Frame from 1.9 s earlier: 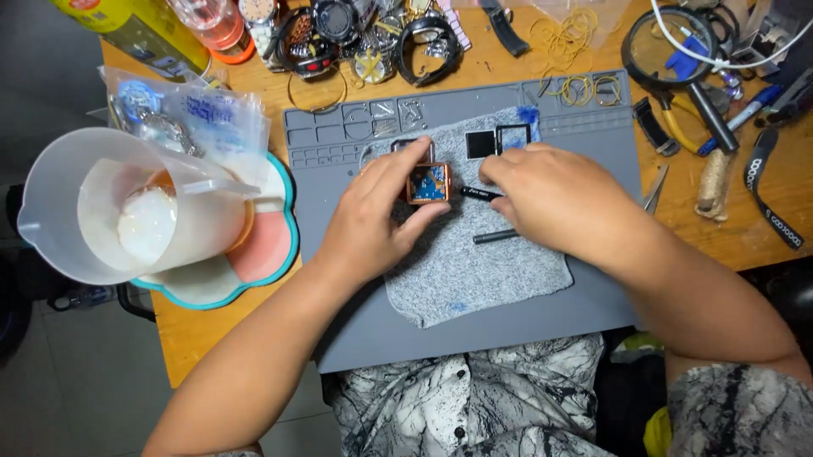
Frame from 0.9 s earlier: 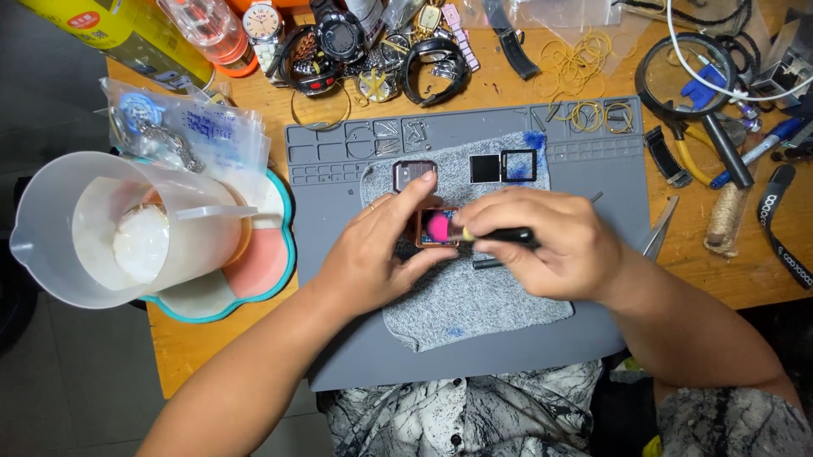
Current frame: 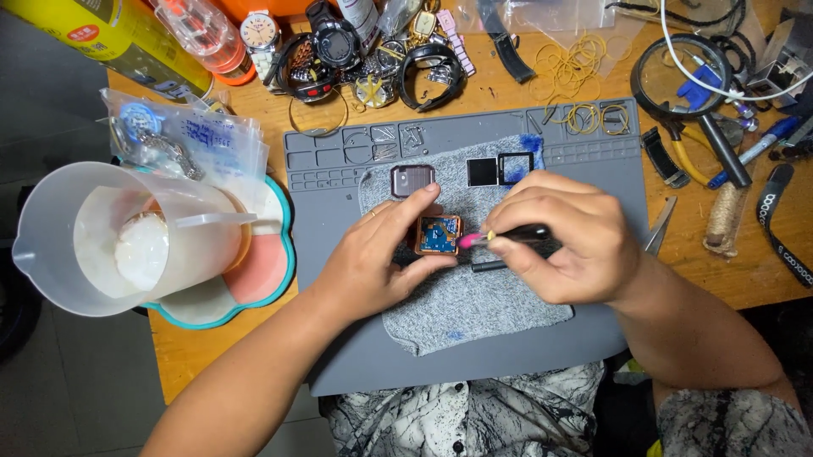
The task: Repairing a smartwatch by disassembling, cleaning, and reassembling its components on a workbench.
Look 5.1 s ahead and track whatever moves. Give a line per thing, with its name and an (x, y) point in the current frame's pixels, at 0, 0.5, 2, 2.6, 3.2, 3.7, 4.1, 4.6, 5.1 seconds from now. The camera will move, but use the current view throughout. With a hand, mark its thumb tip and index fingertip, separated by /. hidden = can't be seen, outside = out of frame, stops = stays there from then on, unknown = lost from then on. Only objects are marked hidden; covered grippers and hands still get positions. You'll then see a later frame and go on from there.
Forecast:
small brush with black handle and pink bristles: (503, 235) (492, 240) hidden hidden hidden hidden hidden (545, 214) (545, 214)
copper smartwatch case with blue circuit board: (438, 235) (439, 233) (455, 246) (464, 229) (465, 228) (459, 225) (463, 222) (463, 240) (468, 238)
small silver and black battery: hidden hidden (425, 210) (425, 210) (425, 210) (425, 210) (423, 210) (426, 214) (466, 198)
left hand: (453, 259)/(439, 185) (451, 257)/(440, 188) (473, 270)/(458, 202) (455, 252)/(417, 178) (403, 207)/(418, 194) (429, 228)/(428, 198) (421, 242)/(425, 194) (426, 233)/(429, 192) (468, 215)/(479, 181)
right hand: (489, 241)/(491, 238) (477, 246)/(476, 242) (492, 255)/(470, 213) (492, 237)/(478, 210) (495, 242)/(480, 214) (483, 224)/(466, 202) (488, 223)/(465, 203) (498, 256)/(469, 219) (609, 103)/(619, 94)

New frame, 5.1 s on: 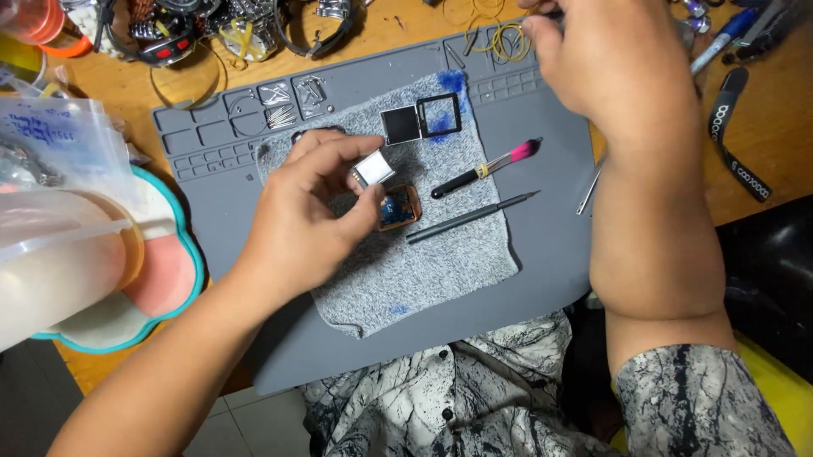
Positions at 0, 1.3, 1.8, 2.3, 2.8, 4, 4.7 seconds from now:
small silver and black battery: (372, 169) (367, 149) (363, 139) (373, 144) (379, 151) (322, 108) (321, 109)
yellow rubber band: hidden (497, 19) (422, 85) (393, 158) (382, 172) (323, 143) (333, 140)
left hand: (377, 190)/(383, 147) (373, 168)/(380, 121) (362, 152)/(367, 121) (370, 156)/(372, 132) (367, 161)/(377, 132) (312, 116)/(321, 84) (306, 120)/(319, 83)
right hand: (533, 23)/(543, 10) (503, 11)/(499, 6) (432, 130)/(423, 134) (405, 198)/(396, 191) (400, 206)/(404, 204) (374, 221)/(386, 245) (376, 169)/(426, 210)

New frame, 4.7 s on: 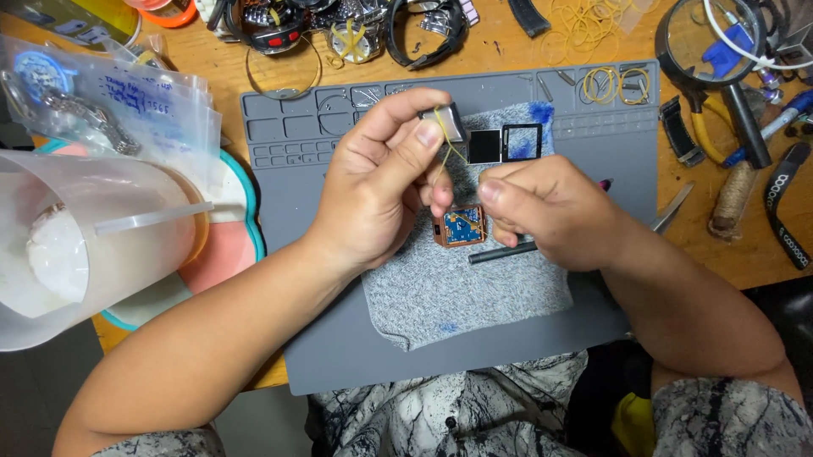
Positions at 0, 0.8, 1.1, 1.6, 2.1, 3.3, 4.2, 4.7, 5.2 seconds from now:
small silver and black battery: (443, 123) (447, 133) (450, 135) (467, 155) (491, 189) (492, 188) (495, 195) (494, 207) (462, 160)
yellow rubber band: (447, 155) (447, 161) (451, 161) (468, 158) (497, 191) (494, 191) (495, 196) (500, 201) (475, 183)
left hand: (433, 133)/(446, 98) (439, 142)/(450, 114) (440, 143)/(451, 113) (458, 159)/(474, 137) (484, 193)/(503, 174) (485, 191)/(504, 170) (484, 194)/(503, 183) (491, 206)/(498, 205) (460, 159)/(462, 154)
right hand: (480, 188)/(522, 235) (496, 237)/(475, 244) (499, 209)/(490, 237) (546, 151)/(538, 168) (579, 128)/(566, 143) (545, 152)/(525, 171) (541, 151)/(529, 166) (549, 165)/(529, 183) (508, 217)/(481, 226)

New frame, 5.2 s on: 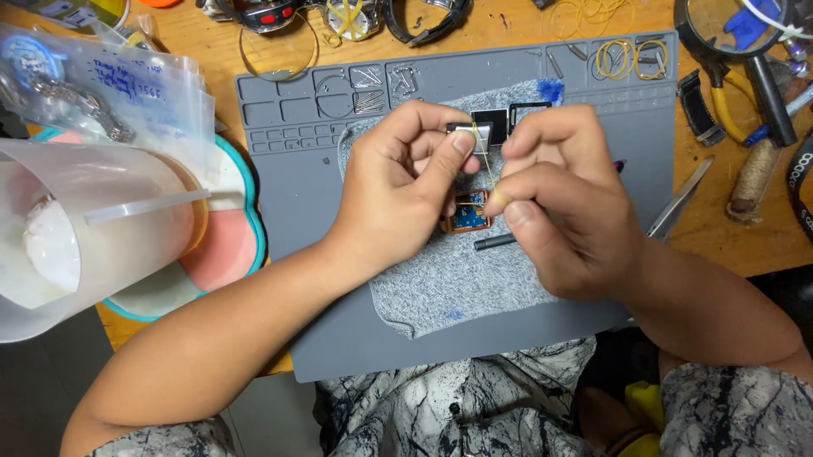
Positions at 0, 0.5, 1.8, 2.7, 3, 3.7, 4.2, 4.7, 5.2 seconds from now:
small silver and black battery: (469, 137) (457, 116) (474, 140) (501, 178) (489, 162) (450, 127) (488, 160) (471, 151) (472, 141)
yellow rubber band: (483, 163) (459, 146) (477, 152) (509, 169) (493, 162) (451, 134) (494, 154) (478, 151) (482, 137)
left hand: (467, 137)/(469, 132) (445, 119)/(457, 103) (463, 139)/(478, 128) (496, 180)/(498, 177) (485, 162)/(488, 160) (433, 125)/(454, 107) (485, 161)/(492, 149) (471, 151)/(486, 138) (468, 155)/(475, 139)
right hand: (519, 198)/(490, 208) (478, 196)/(479, 213) (484, 194)/(469, 202) (619, 160)/(519, 133) (570, 182)/(498, 146) (503, 170)/(485, 188) (610, 153)/(507, 133) (517, 185)/(478, 151) (499, 200)/(476, 157)

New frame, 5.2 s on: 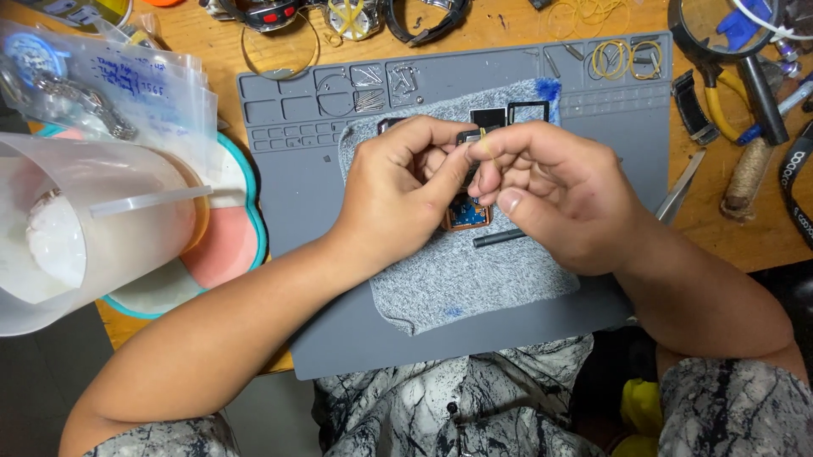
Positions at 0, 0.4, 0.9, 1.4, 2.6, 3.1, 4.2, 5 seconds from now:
small silver and black battery: (473, 138) (462, 106) (463, 113) (480, 146) (472, 129) (489, 152) (459, 119) (480, 160)
yellow rubber band: (483, 135) (467, 121) (466, 131) (482, 148) (473, 132) (499, 147) (462, 126) (480, 161)
left hand: (469, 153)/(475, 137) (452, 115)/(458, 103) (449, 123)/(463, 112) (470, 151)/(489, 137) (458, 132)/(475, 118) (481, 155)/(489, 146) (450, 129)/(457, 111) (469, 162)/(489, 160)
right hand: (500, 196)/(477, 154) (487, 178)/(467, 180) (480, 193)/(455, 203) (532, 109)/(539, 144) (489, 164)/(490, 175) (599, 121)/(566, 81) (474, 173)/(471, 158) (536, 146)/(544, 115)

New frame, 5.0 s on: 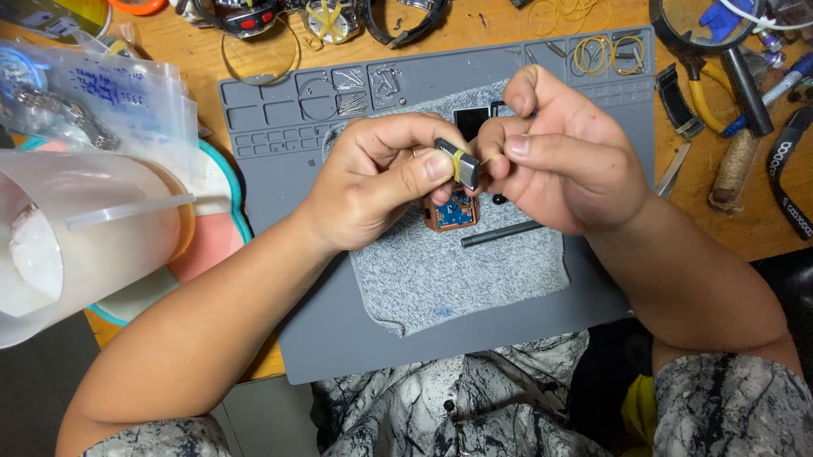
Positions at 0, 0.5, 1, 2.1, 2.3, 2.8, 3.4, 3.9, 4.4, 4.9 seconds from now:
small silver and black battery: (457, 164) (467, 164) (467, 170) (467, 148) (457, 142) (441, 104) (442, 118) (449, 114) (465, 123) (470, 133)
yellow rubber band: (459, 164) (472, 165) (477, 170) (472, 149) (461, 143) (444, 104) (443, 118) (451, 114) (466, 121) (471, 132)
left hand: (446, 166)/(467, 163) (460, 165)/(474, 156) (453, 172)/(471, 164) (448, 157)/(453, 136) (434, 146)/(444, 132) (436, 118)/(435, 101) (434, 125)/(442, 112) (433, 125)/(450, 107) (455, 154)/(460, 124) (461, 160)/(464, 136)
right hand: (515, 147)/(522, 117) (539, 155)/(540, 91) (493, 165)/(520, 122) (504, 169)/(543, 142) (487, 181)/(504, 164) (458, 190)/(451, 176) (467, 145)/(481, 83) (474, 123)/(475, 90) (467, 126)/(483, 128) (478, 134)/(487, 139)

